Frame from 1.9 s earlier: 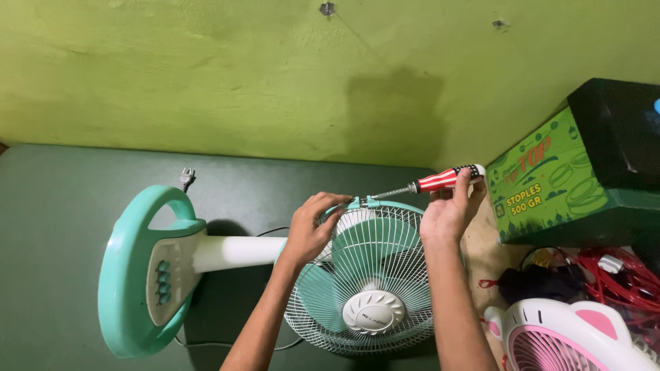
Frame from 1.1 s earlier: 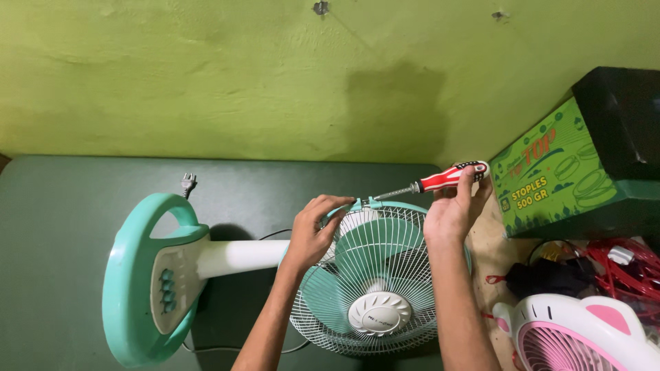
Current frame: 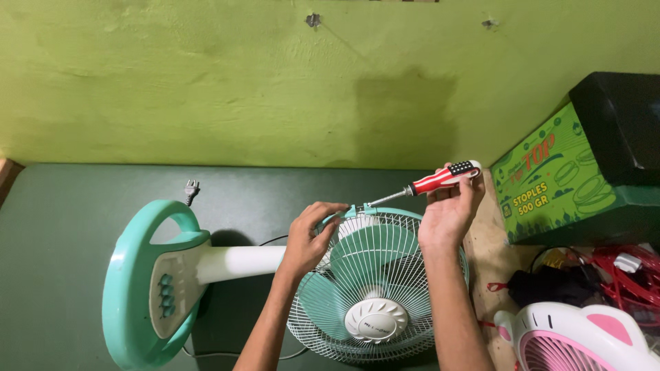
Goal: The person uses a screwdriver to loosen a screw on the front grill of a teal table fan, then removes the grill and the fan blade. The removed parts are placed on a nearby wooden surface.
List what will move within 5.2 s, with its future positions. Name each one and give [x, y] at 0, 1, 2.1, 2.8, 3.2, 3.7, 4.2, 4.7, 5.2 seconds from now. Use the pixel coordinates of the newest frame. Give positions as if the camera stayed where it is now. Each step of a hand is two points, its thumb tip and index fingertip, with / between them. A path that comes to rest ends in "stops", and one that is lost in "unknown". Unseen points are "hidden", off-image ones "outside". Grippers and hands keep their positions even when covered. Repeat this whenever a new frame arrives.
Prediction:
screwdriver with stars-and-stripes handle: [426, 184] [426, 185] [428, 185] [427, 187] [428, 190] [433, 184] [333, 203] [101, 256] [17, 289]
left hand: [338, 219]/[345, 207] [339, 218]/[346, 206] [340, 219]/[347, 207] [337, 221]/[345, 208] [335, 221]/[343, 208] [332, 219]/[337, 209] [270, 230]/[277, 214] [98, 274]/[116, 248] [4, 299]/[24, 291]
right hand: [467, 179]/[474, 169] [461, 175]/[476, 166] [471, 176]/[472, 168] [468, 184]/[465, 170] [466, 183]/[464, 169] [478, 182]/[476, 171] [355, 173]/[368, 148] [83, 229]/[114, 196] [74, 278]/[91, 258]

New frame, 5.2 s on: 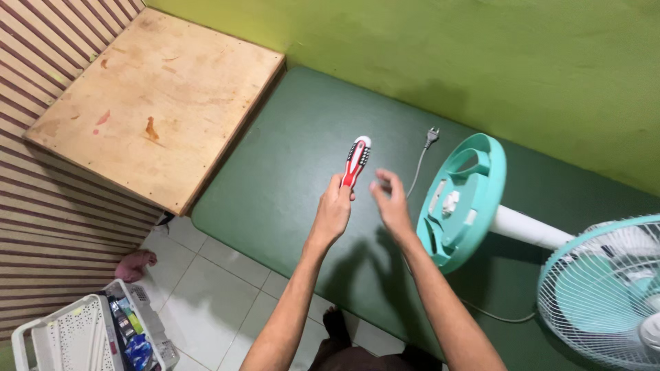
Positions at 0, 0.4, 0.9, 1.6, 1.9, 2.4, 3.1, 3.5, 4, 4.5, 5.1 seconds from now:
screwdriver with stars-and-stripes handle: [350, 178] [331, 187] [335, 185] [334, 181] [331, 175] stops
white wire front fan grill: [634, 304] [634, 304] [634, 304] [634, 304] [634, 304] [634, 304] [634, 304] [634, 304] [631, 313] [640, 317] [644, 321]
left hand: [345, 184]/[350, 182] [330, 193]/[329, 187] [335, 191]/[330, 181] [337, 189]/[326, 175] [331, 178]/[333, 170] [461, 153]/[468, 151] outside outside outside outside [649, 248]/[625, 249]
right hand: [372, 186]/[379, 172] [358, 251]/[370, 210] [361, 252]/[368, 211] [361, 252]/[367, 211] [368, 214]/[376, 209] [483, 193]/[472, 193] outside outside outside outside outside

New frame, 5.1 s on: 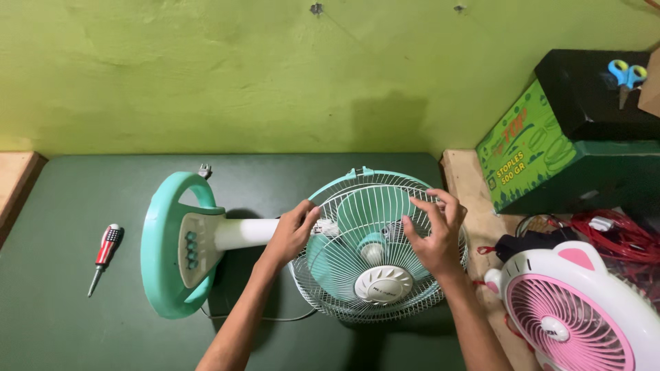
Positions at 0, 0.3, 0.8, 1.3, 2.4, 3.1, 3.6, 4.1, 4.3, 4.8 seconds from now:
white wire front fan grill: [382, 262] [378, 265] [374, 264] [231, 279] outside outside outside outside outside outside
left hand: [318, 210]/[315, 217] [307, 222]/[307, 220] [298, 270]/[275, 231] [125, 278]/[106, 245] outside outside outside outside outside outside
right hand: [403, 218]/[413, 200] [445, 227]/[453, 214] [469, 247]/[467, 244] [325, 248]/[347, 209] outside outside outside outside outside outside

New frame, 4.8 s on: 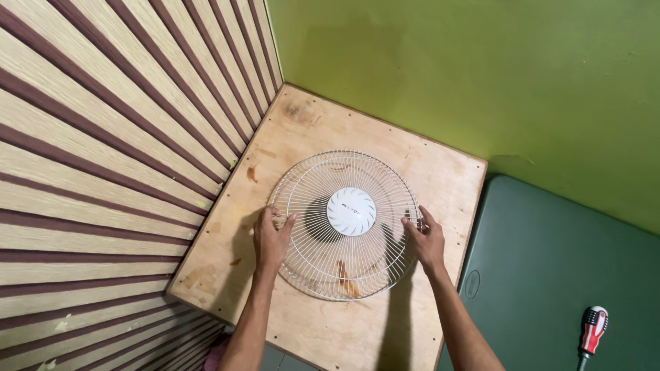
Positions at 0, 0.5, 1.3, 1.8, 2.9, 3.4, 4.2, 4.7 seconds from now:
white wire front fan grill: [348, 222] [349, 218] [351, 197] stops
left hand: [295, 218]/[279, 215] [297, 213]/[281, 207] [437, 249]/[435, 230] outside/[659, 368] outside outside outside outside
right hand: [403, 220]/[419, 206] [401, 220]/[421, 209] [530, 297]/[540, 281] outside outside outside outside outside

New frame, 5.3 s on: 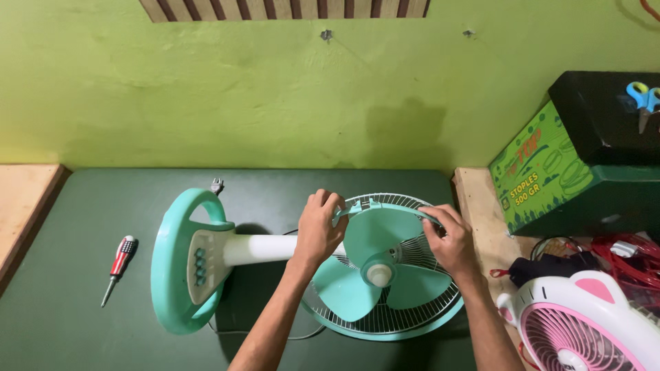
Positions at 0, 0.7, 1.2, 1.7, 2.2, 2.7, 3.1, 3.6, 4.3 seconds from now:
screwdriver with stars-and-stripes handle: [118, 269] [118, 269] [118, 269] [118, 269] [118, 269] [118, 269] [118, 269] [141, 260] [75, 183]
teal plastic grill clamp ring: [386, 271] [308, 304] [177, 343] [59, 308] outside outside [5, 210] [8, 207] [14, 210]
left hand: [343, 215]/[340, 206] [270, 243]/[261, 239] [90, 289]/[88, 274] outside outside outside outside outside outside
right hand: [425, 220]/[423, 208] [347, 240]/[343, 230] [192, 270]/[188, 263] [60, 286]/[64, 276] [16, 270]/[23, 260] [80, 235]/[80, 231] [138, 269]/[118, 252] [156, 265]/[150, 251] [87, 195]/[96, 191]

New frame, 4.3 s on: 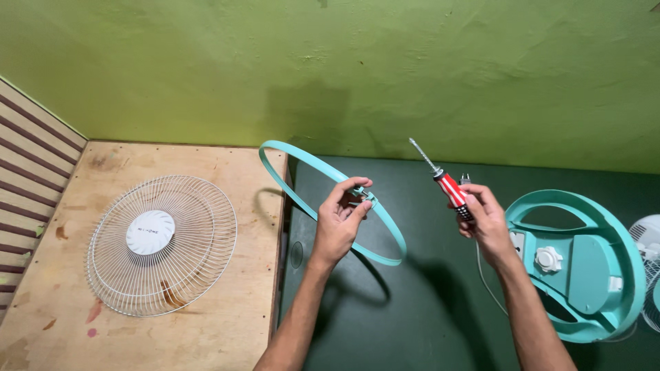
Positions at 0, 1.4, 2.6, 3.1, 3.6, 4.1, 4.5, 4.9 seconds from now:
screwdriver with stars-and-stripes handle: [445, 182] [416, 210] [451, 223] [491, 221] [491, 217] [492, 217] [491, 216] [485, 221]
teal plastic grill clamp ring: [333, 203] [331, 203] [367, 216] [394, 218] [414, 210] stops
left hand: [370, 204]/[367, 181] [362, 199]/[351, 173] [399, 228]/[385, 218] [425, 228]/[416, 218] [436, 225]/[421, 216] [438, 224]/[423, 216] [434, 224]/[418, 217] [429, 225]/[413, 217]
right hand: [470, 198]/[461, 192] [442, 225]/[459, 207] [498, 222]/[498, 209] [537, 225]/[534, 205] [538, 218]/[531, 203] [541, 219]/[535, 204] [540, 220]/[535, 204] [534, 221]/[526, 206]

